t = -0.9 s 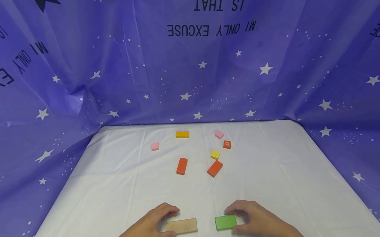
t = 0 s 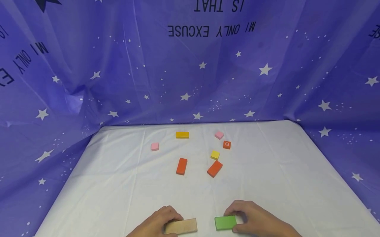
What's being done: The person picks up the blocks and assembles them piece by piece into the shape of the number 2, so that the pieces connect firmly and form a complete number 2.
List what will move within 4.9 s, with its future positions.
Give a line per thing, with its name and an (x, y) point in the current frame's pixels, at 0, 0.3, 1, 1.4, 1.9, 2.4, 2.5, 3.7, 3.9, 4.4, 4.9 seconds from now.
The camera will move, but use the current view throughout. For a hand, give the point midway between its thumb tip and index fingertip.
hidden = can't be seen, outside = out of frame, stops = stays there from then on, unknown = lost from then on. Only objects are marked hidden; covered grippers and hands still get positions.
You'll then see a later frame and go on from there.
long natural wood block: (182, 226) (182, 225) (189, 206) (189, 197) (190, 194) stops
green rectangular block: (226, 223) (226, 223) (226, 223) (226, 223) (226, 223) (226, 222) (226, 218) (216, 194) (215, 193) stops
left hand: (180, 230) (179, 229) (186, 208) (186, 199) (187, 196) stops
right hand: (229, 226) (229, 226) (229, 226) (229, 226) (229, 226) (227, 226) (226, 222) (217, 197) (217, 196) (214, 195) (212, 195)

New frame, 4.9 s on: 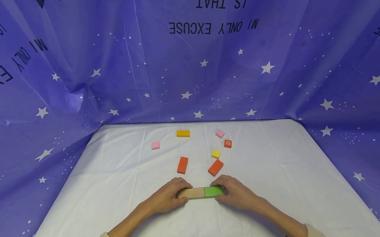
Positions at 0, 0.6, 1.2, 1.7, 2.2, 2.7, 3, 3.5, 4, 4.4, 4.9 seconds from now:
left hand: (188, 195) (188, 195) (189, 195) (189, 196) (188, 195) (179, 175) (178, 166) (181, 164) stops
right hand: (213, 194) (206, 195) (203, 195) stops

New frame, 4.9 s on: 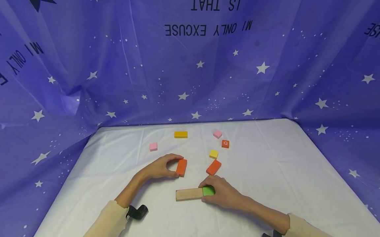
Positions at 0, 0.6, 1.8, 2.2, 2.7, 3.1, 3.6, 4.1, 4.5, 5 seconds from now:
red rectangular block: (182, 168) (186, 173) (188, 179) (188, 179) (188, 180) (189, 180) stops
left hand: (180, 168) (183, 173) (186, 179) (186, 180) (187, 180) (187, 180) (187, 180) (188, 180) (188, 180) (185, 174)

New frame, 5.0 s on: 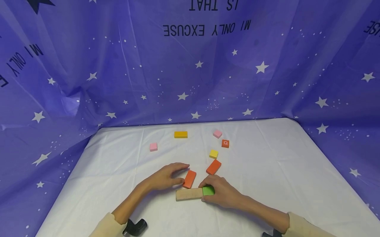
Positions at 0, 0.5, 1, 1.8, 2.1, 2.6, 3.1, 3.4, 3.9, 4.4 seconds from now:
left hand: (185, 174) (187, 185) (187, 192) (185, 195) stops
right hand: (200, 196) (200, 196) (200, 196) (200, 196) (200, 196) (205, 183) (214, 168) stops

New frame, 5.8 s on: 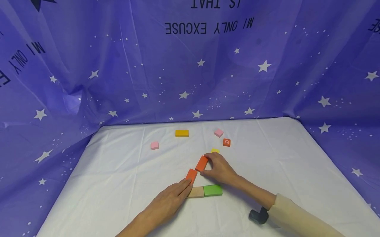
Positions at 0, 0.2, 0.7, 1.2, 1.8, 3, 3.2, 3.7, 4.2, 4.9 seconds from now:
right hand: (202, 165) (202, 166) (202, 165) (200, 164) (199, 163) (198, 161) (201, 157) (211, 150) (214, 152) (214, 154)

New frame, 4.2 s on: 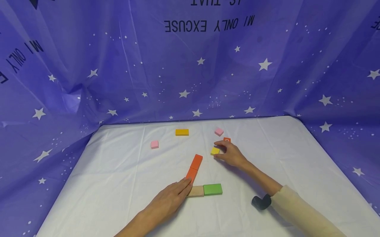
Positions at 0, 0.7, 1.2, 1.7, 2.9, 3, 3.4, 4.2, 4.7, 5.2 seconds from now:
small yellow square block: (215, 151) (215, 152) (209, 150) (204, 150) (200, 150) stops
right hand: (214, 151) (214, 153) (209, 151) (203, 151) (200, 152) (201, 152) (201, 152) (201, 152) (201, 152) (210, 146)

